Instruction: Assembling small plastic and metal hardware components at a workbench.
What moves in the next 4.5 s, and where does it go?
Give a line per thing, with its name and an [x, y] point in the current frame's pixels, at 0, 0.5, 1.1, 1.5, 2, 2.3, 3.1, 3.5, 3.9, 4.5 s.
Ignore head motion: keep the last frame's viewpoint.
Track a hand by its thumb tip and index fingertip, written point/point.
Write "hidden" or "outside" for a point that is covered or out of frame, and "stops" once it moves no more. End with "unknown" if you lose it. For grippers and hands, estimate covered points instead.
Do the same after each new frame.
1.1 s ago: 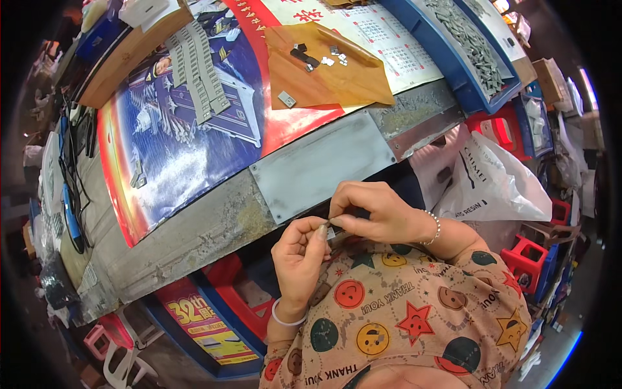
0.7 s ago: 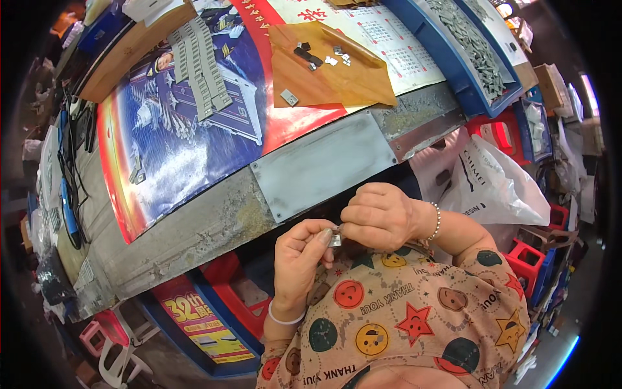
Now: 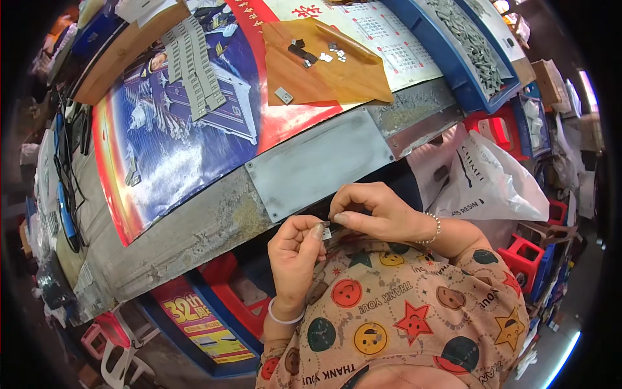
left hand: [318, 226]/[321, 223] [322, 227]/[325, 225] [316, 225]/[321, 222] [318, 227]/[321, 223] [310, 225]/[315, 219] [304, 226]/[310, 219] [322, 228]/[324, 227] [323, 226]/[325, 227] [326, 227]/[327, 222] [328, 229]/[329, 226]
right hand: [339, 220]/[338, 214] [335, 223]/[337, 223] [329, 221]/[333, 222] [333, 223]/[327, 212] [327, 225]/[321, 219] [327, 210]/[325, 205] [335, 212]/[333, 220] [344, 203]/[339, 219] [349, 212]/[349, 209] [345, 221]/[340, 214]

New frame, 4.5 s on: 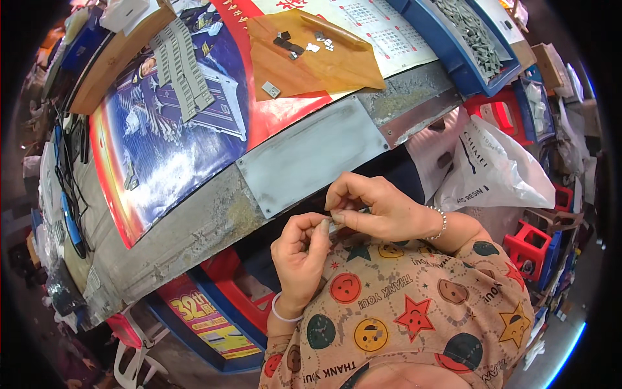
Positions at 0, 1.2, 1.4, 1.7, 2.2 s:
left hand: [323, 223]/[324, 219] [317, 222]/[320, 219] [312, 221]/[312, 212] [313, 223]/[307, 207] [312, 224]/[301, 205]

